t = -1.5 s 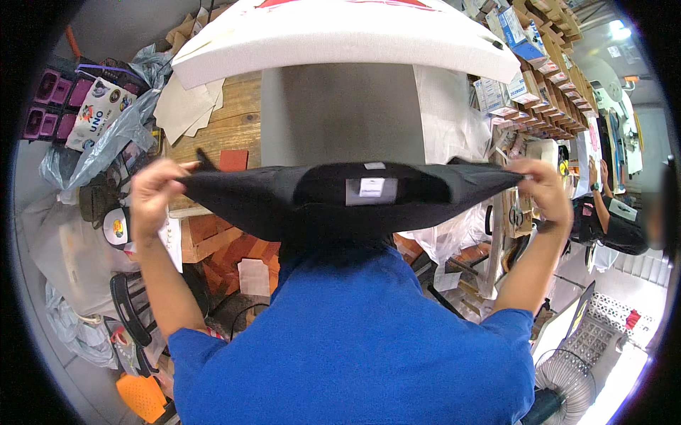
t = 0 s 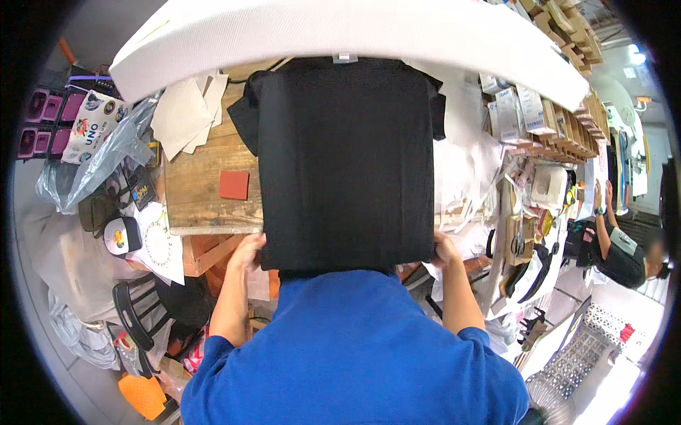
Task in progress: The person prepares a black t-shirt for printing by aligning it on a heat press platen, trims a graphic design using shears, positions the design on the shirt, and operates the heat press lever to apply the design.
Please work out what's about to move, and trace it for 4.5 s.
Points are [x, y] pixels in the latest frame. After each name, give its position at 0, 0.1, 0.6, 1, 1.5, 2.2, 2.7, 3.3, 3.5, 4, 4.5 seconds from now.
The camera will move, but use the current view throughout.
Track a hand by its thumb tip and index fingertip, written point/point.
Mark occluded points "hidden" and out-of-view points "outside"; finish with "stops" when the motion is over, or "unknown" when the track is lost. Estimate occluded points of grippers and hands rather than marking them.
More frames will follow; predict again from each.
black t-shirt: [346, 165] [349, 165] [339, 188] [350, 194] [348, 163] [340, 173] [345, 168] [347, 178] [342, 181] [349, 163] [349, 163]
racket design transfer sheet: [159, 245] [159, 245] [159, 245] [159, 245] [159, 245] [159, 245] [159, 245] [159, 245] [159, 245] [159, 245] [127, 249]
left hand: [258, 222]/[267, 222] [242, 247]/[250, 243] [244, 246]/[240, 247] [234, 243]/[239, 239] [272, 220]/[274, 220] [226, 110]/[230, 104] [235, 106]/[243, 104] [259, 240]/[267, 241] [257, 240]/[263, 240] [186, 270]/[193, 276] [142, 244]/[141, 243]
right hand: [435, 220]/[423, 219] [453, 240]/[450, 236] [462, 240]/[459, 242] [451, 238]/[446, 238] [417, 226]/[406, 230] [455, 113]/[454, 115] [464, 115]/[462, 115] [444, 237]/[433, 237] [443, 233]/[437, 235] [449, 268]/[449, 274] [438, 277]/[444, 277]

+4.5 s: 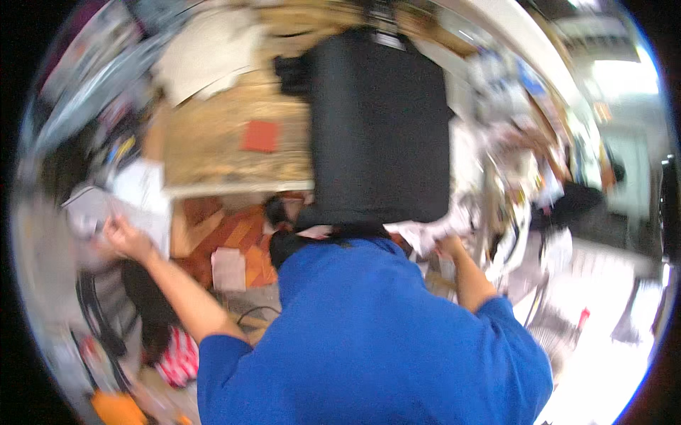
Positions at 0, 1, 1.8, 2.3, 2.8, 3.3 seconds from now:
racket design transfer sheet: [104, 216] [376, 129] [391, 147] [393, 149] [398, 155] [395, 164]
black-handled shears: hidden [499, 204] [422, 227] [423, 228] [432, 215] [439, 183]
left hand: [123, 211]/[121, 210] [396, 160]/[402, 137] [414, 189]/[420, 168] [417, 200]/[424, 191] [425, 204]/[430, 201] [423, 214]/[424, 189]
right hand: [436, 246]/[440, 247] [497, 214]/[504, 205] [415, 234]/[408, 225] [413, 235]/[409, 226] [424, 217]/[416, 213] [434, 183]/[430, 178]

